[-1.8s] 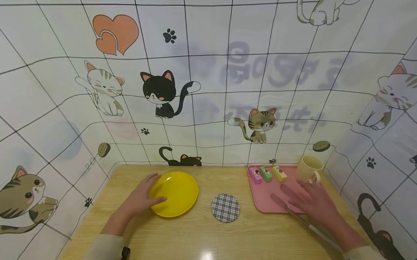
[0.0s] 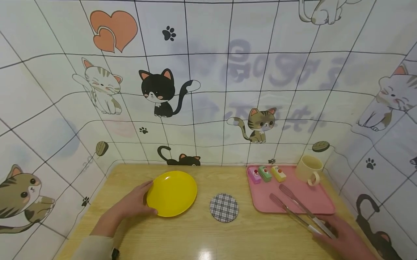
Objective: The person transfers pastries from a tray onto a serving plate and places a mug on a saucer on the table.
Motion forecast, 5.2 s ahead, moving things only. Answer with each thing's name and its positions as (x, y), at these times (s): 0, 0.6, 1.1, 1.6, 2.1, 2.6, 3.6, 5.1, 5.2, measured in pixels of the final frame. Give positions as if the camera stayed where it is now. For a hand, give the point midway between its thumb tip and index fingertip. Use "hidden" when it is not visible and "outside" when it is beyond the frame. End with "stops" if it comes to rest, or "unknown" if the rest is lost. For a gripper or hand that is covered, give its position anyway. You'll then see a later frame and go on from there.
metal tongs: (302, 212) (302, 212) (304, 205) (304, 197) (303, 195) (301, 195) (297, 189) (260, 178) (258, 178)
yellow cake slice: (278, 173) (278, 173) (278, 173) (278, 173) (278, 173) (278, 172) (275, 167) (235, 159) (232, 159)
right hand: (315, 224) (317, 227) (317, 219) (317, 211) (315, 208) (314, 208) (311, 204) (273, 193) (270, 192)

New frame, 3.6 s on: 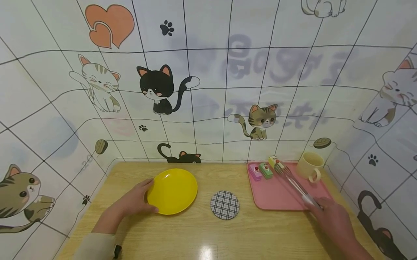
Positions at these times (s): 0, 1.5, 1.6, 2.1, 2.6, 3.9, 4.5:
metal tongs: (298, 187) (261, 176) (258, 176) (241, 178) (224, 179) (204, 183) (203, 183)
yellow cake slice: (276, 164) (235, 157) (233, 157) (215, 160) (198, 164) (179, 174) (178, 175)
right hand: (312, 201) (274, 191) (271, 190) (256, 188) (240, 188) (218, 190) (215, 190)

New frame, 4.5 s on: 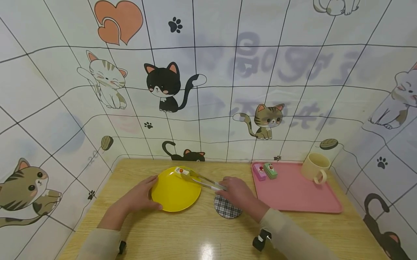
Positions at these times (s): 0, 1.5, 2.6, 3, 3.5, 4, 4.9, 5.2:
metal tongs: (207, 182) (216, 180) (264, 187) (283, 186) (294, 188) (292, 189) stops
right hand: (219, 189) (231, 190) (277, 200) (294, 200) (305, 202) (305, 205) stops

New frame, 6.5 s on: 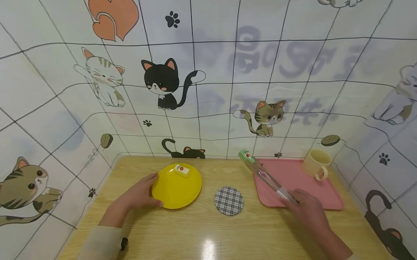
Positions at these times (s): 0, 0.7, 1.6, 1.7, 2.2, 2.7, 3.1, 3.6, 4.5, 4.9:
metal tongs: (272, 181) (242, 181) (214, 182) (212, 183) (201, 185) (196, 186) (194, 185) (194, 185) (196, 186) (201, 186)
green cake slice: (247, 157) (216, 161) (186, 167) (184, 168) (175, 172) (170, 174) stops
right hand: (285, 198) (256, 192) (229, 193) (226, 193) (216, 196) (209, 196) (208, 197) (207, 197) (209, 196) (217, 197)

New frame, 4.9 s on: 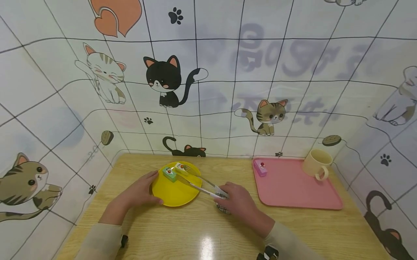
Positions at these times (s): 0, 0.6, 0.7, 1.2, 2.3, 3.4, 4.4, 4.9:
metal tongs: (201, 184) (231, 184) (234, 183) (260, 182) (284, 187) (283, 189) (283, 187) (278, 187)
pink cake slice: (261, 168) (261, 168) (261, 168) (261, 168) (261, 168) (261, 167) (260, 163) (254, 162)
right hand: (218, 195) (244, 196) (249, 197) (270, 197) (293, 203) (294, 205) (293, 204) (288, 202)

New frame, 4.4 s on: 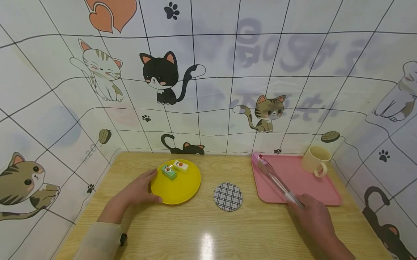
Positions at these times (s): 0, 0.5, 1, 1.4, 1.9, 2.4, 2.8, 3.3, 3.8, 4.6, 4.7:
metal tongs: (282, 183) (277, 184) (268, 183) (259, 184) (248, 185) (238, 185) (229, 186) (218, 187) (212, 188) (202, 189) (201, 189)
pink cake slice: (259, 160) (252, 159) (242, 159) (231, 161) (219, 164) (209, 167) (200, 171) (189, 175) (182, 180) (173, 184) (172, 184)
right hand: (292, 201) (287, 199) (280, 198) (270, 196) (262, 196) (253, 196) (246, 195) (236, 196) (231, 195) (220, 194) (220, 194)

